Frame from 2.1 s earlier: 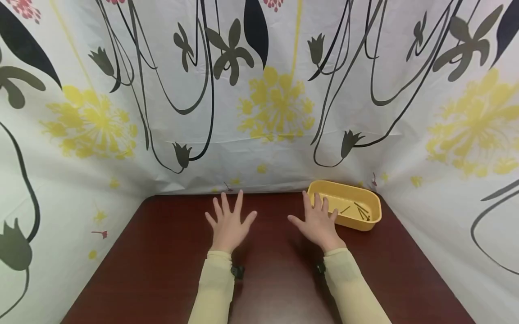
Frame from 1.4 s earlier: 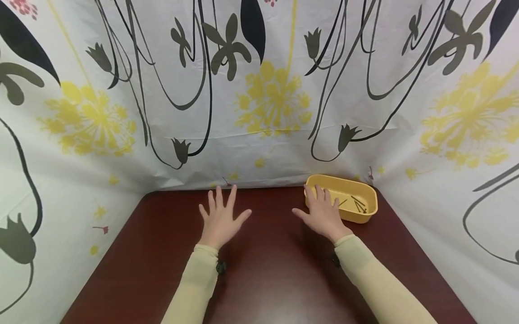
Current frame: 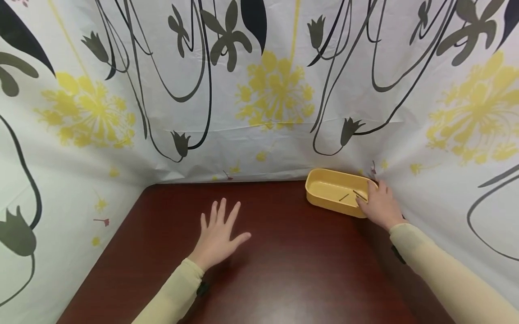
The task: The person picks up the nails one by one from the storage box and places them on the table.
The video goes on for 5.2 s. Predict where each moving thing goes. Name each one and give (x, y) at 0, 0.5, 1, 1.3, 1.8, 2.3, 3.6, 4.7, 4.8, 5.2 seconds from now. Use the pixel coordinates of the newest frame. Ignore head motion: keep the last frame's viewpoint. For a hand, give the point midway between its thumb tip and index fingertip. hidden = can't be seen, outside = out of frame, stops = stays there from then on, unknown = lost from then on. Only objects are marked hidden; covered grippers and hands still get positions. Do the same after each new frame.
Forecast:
yellow plastic storage box: (341, 193) (342, 193) (342, 193) (341, 195) (337, 197) (321, 201) (289, 211) (272, 220) (271, 221) (270, 224)
right hand: (367, 189) (378, 198) (380, 197) (380, 196) (378, 194) (363, 196) (329, 205) (314, 215) (313, 216) (311, 219)

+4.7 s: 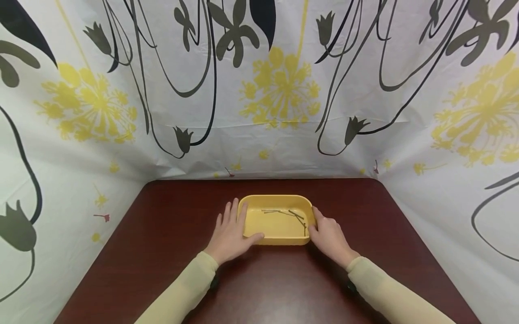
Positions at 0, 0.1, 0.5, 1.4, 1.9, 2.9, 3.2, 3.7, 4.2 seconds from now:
right hand: (317, 214) (317, 215) (315, 218) (314, 219) (313, 217) (308, 206) (303, 204) (294, 208) (294, 215)

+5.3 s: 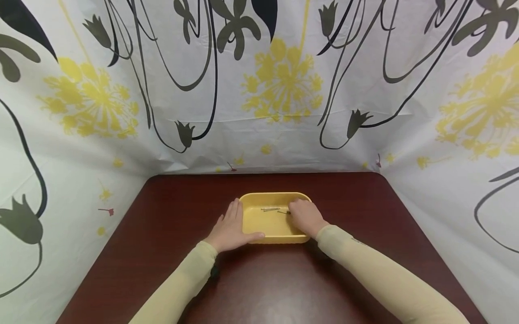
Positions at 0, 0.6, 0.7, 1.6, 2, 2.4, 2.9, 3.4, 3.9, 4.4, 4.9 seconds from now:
thin metal nail: hidden hidden hidden hidden hidden (288, 209) (293, 206) (305, 202) (323, 203) (335, 207) (344, 211)
right hand: (298, 214) (299, 215) (299, 214) (294, 216) (293, 214) (293, 213) (299, 210) (314, 205) (329, 205) (341, 208) (349, 211)

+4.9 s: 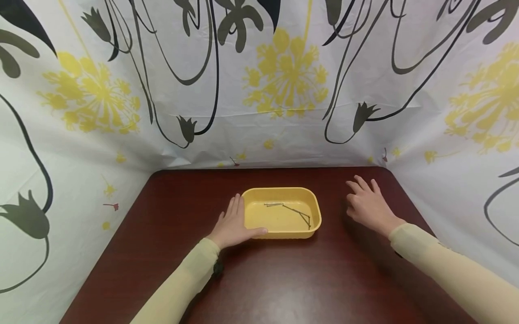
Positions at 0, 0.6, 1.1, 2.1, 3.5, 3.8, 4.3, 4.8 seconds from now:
thin metal nail: (349, 208) (355, 212) (357, 215) (359, 214) stops
right hand: (354, 208) (361, 212) (364, 217) (365, 217) (355, 195) (348, 192) (334, 189) (321, 189)

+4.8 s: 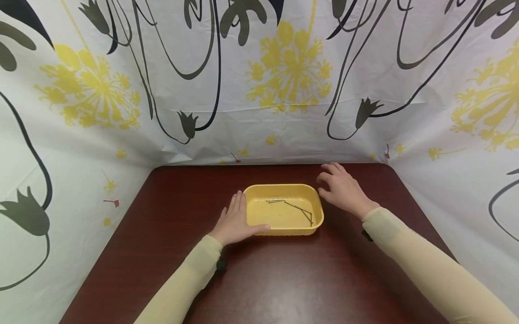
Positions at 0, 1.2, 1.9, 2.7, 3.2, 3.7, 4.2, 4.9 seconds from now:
thin metal nail: hidden hidden hidden hidden hidden (294, 205) (302, 200) (309, 200)
right hand: (324, 186) (309, 205) (311, 209) (308, 209) (308, 210) (305, 207) (311, 201) (318, 201)

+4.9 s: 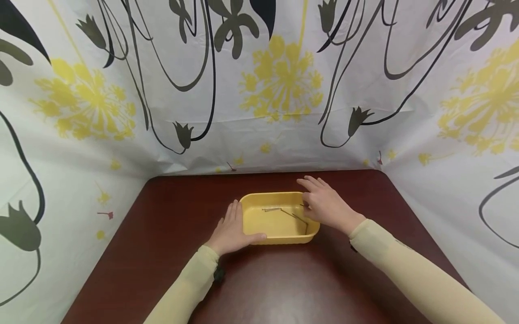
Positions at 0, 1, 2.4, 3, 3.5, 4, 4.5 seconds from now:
thin metal nail: (304, 206) (329, 207) (348, 212) (350, 216) (350, 216) (353, 221) (353, 221)
right hand: (313, 208) (336, 211) (355, 217) (354, 219) (354, 219) (354, 215) (342, 204)

